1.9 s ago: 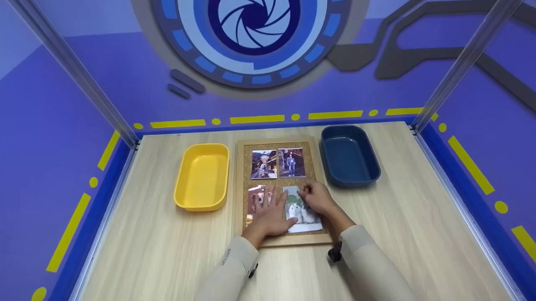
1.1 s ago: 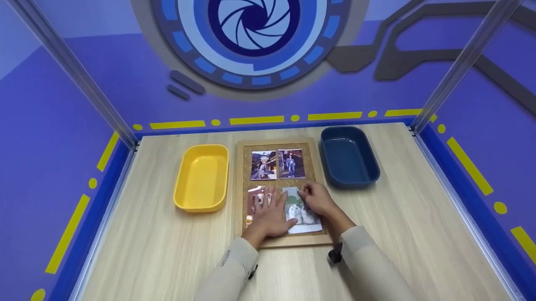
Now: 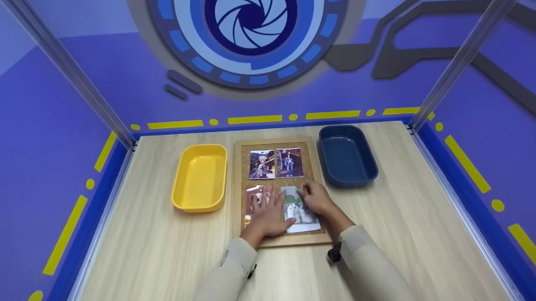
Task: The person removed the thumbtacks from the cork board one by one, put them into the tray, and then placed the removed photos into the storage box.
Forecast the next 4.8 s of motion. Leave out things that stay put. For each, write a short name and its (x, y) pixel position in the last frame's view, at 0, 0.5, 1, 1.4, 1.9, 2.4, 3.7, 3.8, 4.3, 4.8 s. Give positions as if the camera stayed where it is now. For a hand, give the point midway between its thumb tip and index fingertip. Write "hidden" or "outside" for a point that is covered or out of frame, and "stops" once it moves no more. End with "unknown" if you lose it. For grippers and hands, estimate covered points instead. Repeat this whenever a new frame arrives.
small metal thumbtack: (298, 191) (299, 191) (299, 191) (299, 191) (299, 191) (299, 190) (307, 182) (309, 180) (318, 170) (327, 161)
right hand: (303, 195) (305, 195) (305, 195) (305, 195) (304, 194) (304, 194) (310, 188) (312, 186) (321, 174) (331, 166)

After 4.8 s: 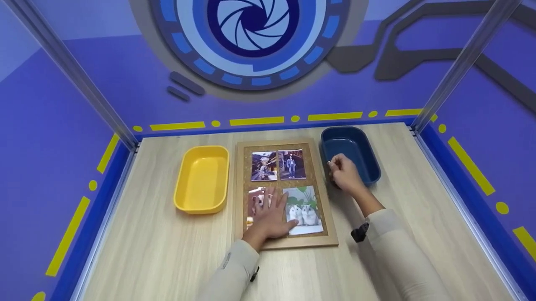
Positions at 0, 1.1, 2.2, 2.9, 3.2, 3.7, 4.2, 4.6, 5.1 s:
small metal thumbtack: (329, 163) (345, 152) (345, 166) stops
right hand: (333, 167) (350, 156) (351, 170) (349, 172) (350, 172) (353, 168) (351, 164) (343, 168) (321, 198)

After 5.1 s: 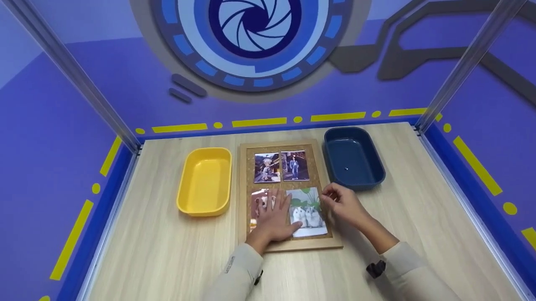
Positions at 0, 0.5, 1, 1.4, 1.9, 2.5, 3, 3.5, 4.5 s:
left hand: (299, 210) (299, 210) (299, 210) (299, 210) (298, 210) (290, 210) (253, 197) (202, 201) (193, 201)
right hand: (325, 199) (317, 205) stops

